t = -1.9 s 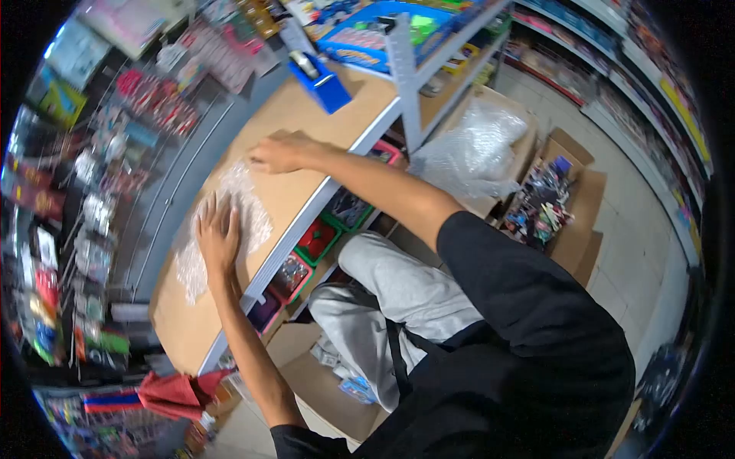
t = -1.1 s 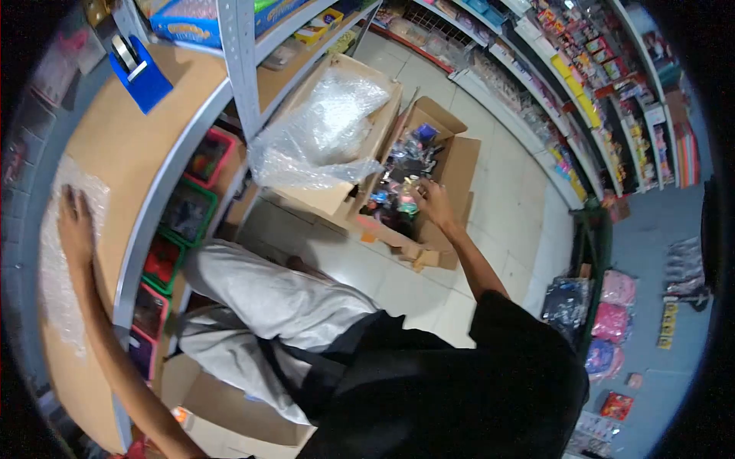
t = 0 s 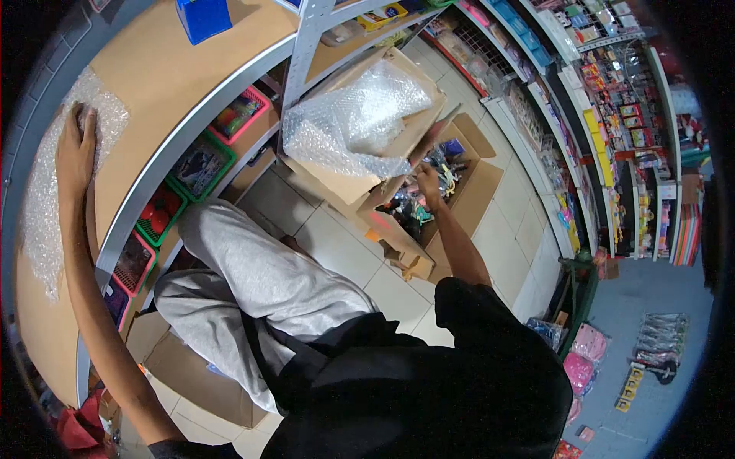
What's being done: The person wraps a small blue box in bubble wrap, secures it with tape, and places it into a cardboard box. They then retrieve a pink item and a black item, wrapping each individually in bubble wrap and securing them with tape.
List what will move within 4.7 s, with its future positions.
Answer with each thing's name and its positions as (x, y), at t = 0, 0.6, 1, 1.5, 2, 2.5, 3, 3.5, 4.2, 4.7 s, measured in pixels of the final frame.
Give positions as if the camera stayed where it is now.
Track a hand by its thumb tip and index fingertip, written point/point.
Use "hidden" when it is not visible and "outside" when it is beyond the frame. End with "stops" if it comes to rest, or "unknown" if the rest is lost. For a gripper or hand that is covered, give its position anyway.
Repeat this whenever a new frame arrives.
small pink-capped purple bottle: hidden hidden (447, 184) (457, 181) (421, 119) (54, 191) (56, 209) (58, 212) (62, 204) (60, 205)
left hand: (88, 112)/(77, 103) (90, 112)/(78, 103) (90, 111)/(79, 102) (58, 114)/(49, 105) (59, 212)/(46, 188) (58, 228)/(43, 209) (56, 232)/(45, 213) (74, 229)/(48, 203) (66, 222)/(51, 199) (67, 223)/(51, 200)
right hand: (412, 170)/(411, 174) (412, 189)/(417, 176) (439, 184)/(440, 180) (465, 172)/(457, 171) (417, 127)/(420, 109) (61, 214)/(62, 160) (64, 229)/(56, 169) (104, 234)/(83, 211) (426, 209)/(433, 196) (444, 194)/(448, 189)

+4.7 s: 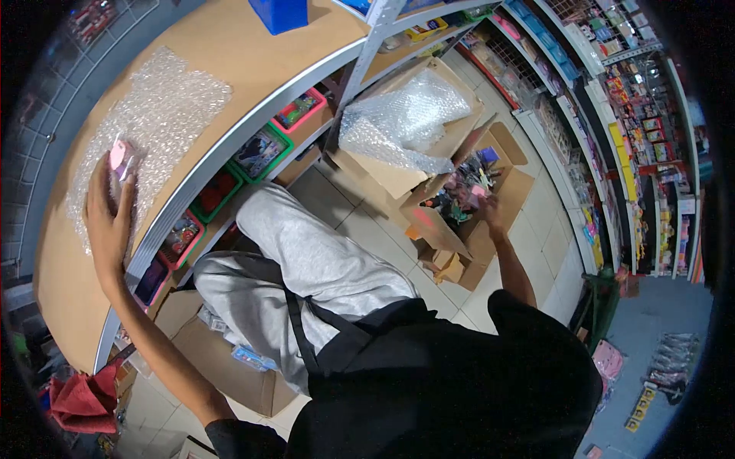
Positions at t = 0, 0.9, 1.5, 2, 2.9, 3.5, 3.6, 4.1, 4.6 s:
small pink-capped purple bottle: (479, 194) (488, 168) (243, 151) (111, 151) (123, 160) (130, 155) (129, 156) (127, 155) (128, 138)
left hand: (125, 179)/(108, 157) (131, 182)/(105, 158) (133, 193)/(102, 167) (133, 193)/(99, 168) (131, 197)/(96, 172) (129, 197)/(89, 166) stops
right hand: (480, 196)/(483, 193) (499, 169)/(485, 162) (262, 131)/(236, 137) (117, 156)/(101, 136) (121, 196)/(109, 150) (138, 179)/(119, 142) (135, 179)/(118, 141) (128, 180)/(121, 145) (115, 157)/(119, 130)

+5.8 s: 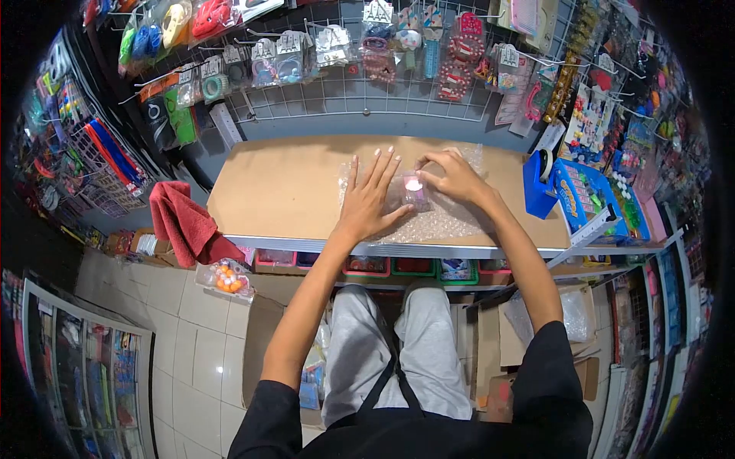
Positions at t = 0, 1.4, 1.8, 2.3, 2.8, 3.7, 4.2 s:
small bubble wrap sheet: (416, 200) (422, 203) (418, 195) (415, 192) (427, 200) (427, 206) (429, 213)
left hand: (411, 209)/(400, 157) (410, 211)/(412, 185) (412, 211)/(411, 186) (404, 197)/(411, 185) (405, 195)/(415, 187) (413, 219)/(421, 196) (406, 220)/(427, 191)
right hand: (422, 176)/(422, 166) (428, 236)/(428, 228) (426, 197)/(426, 191) (422, 195)/(420, 178) (419, 199)/(423, 177) (435, 199)/(433, 194) (432, 204)/(432, 199)

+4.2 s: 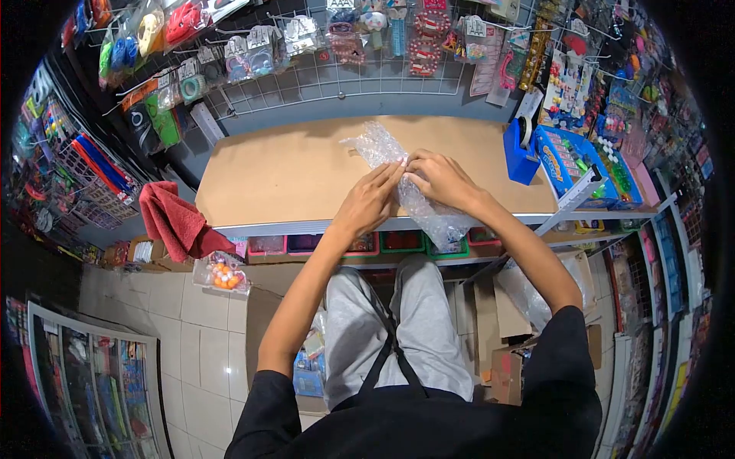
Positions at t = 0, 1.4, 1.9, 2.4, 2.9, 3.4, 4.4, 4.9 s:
small bubble wrap sheet: (409, 186) (411, 184) (410, 186) (407, 189) (408, 190) (401, 166) (395, 156) (395, 158)
left hand: (386, 194)/(403, 164) (397, 181)/(400, 170) (394, 182)/(401, 170) (390, 191)/(411, 177) (396, 192)/(409, 177) (397, 188)/(401, 176) (388, 162)/(376, 151) (383, 159)/(370, 145)
right hand: (410, 176)/(410, 171) (461, 246)/(450, 216) (454, 232)/(448, 226) (451, 239)/(443, 232) (444, 225)/(419, 205) (420, 186)/(410, 170) (395, 151)/(396, 149) (392, 151)/(396, 144)

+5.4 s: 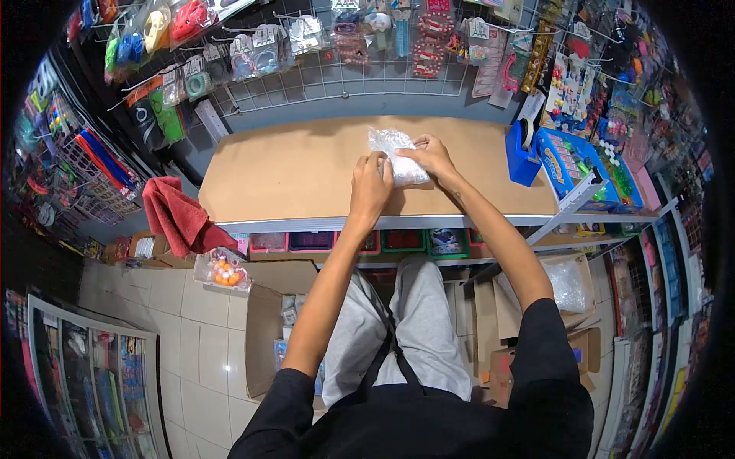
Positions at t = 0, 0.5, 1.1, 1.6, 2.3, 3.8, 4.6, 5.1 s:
small bubble wrap sheet: (400, 157) (402, 156) (403, 153) (403, 174) (407, 181) (398, 161) stops
left hand: (386, 160)/(382, 157) (389, 161)/(384, 157) (405, 182)/(393, 156) (391, 202)/(408, 163) (409, 194)/(409, 162) (405, 187)/(408, 169) (396, 163)/(392, 158) (392, 160)/(385, 161)
right hand: (397, 152)/(411, 143) (406, 144)/(405, 145) (411, 143)/(405, 130) (428, 208)/(415, 200) (429, 232)/(423, 220) (424, 188)/(418, 177) (407, 160)/(409, 153) (407, 160)/(412, 158)

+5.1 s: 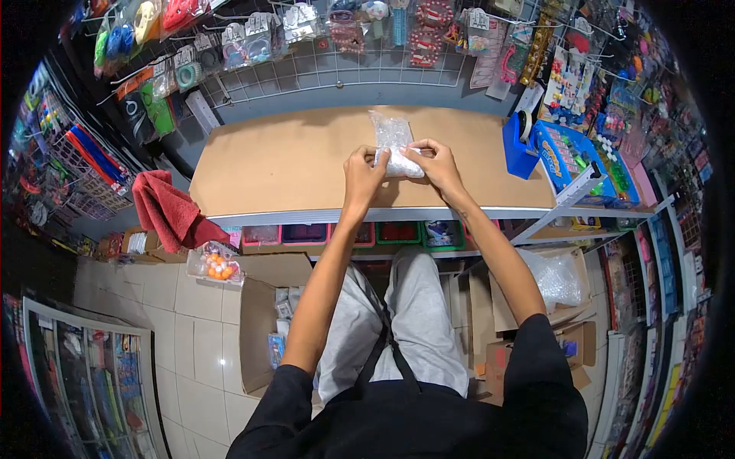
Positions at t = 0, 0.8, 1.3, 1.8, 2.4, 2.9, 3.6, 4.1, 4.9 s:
small bubble wrap sheet: (397, 151) (411, 152) (413, 166) (410, 179) (412, 177) (410, 179) (401, 158) (394, 152) (390, 153)
left hand: (388, 150)/(380, 152) (416, 178)/(400, 155) (396, 187)/(401, 163) (379, 182)/(393, 160) (394, 176)/(396, 154) (396, 179)/(405, 166) (397, 182)/(395, 168) (396, 176)/(386, 158) (390, 167)/(374, 147)
right hand: (403, 151)/(408, 149) (412, 162)/(417, 163) (412, 149)/(407, 140) (421, 182)/(418, 174) (442, 234)/(429, 187) (439, 213)/(429, 193) (409, 150)/(403, 142) (390, 145)/(382, 136) (387, 154)/(380, 143)

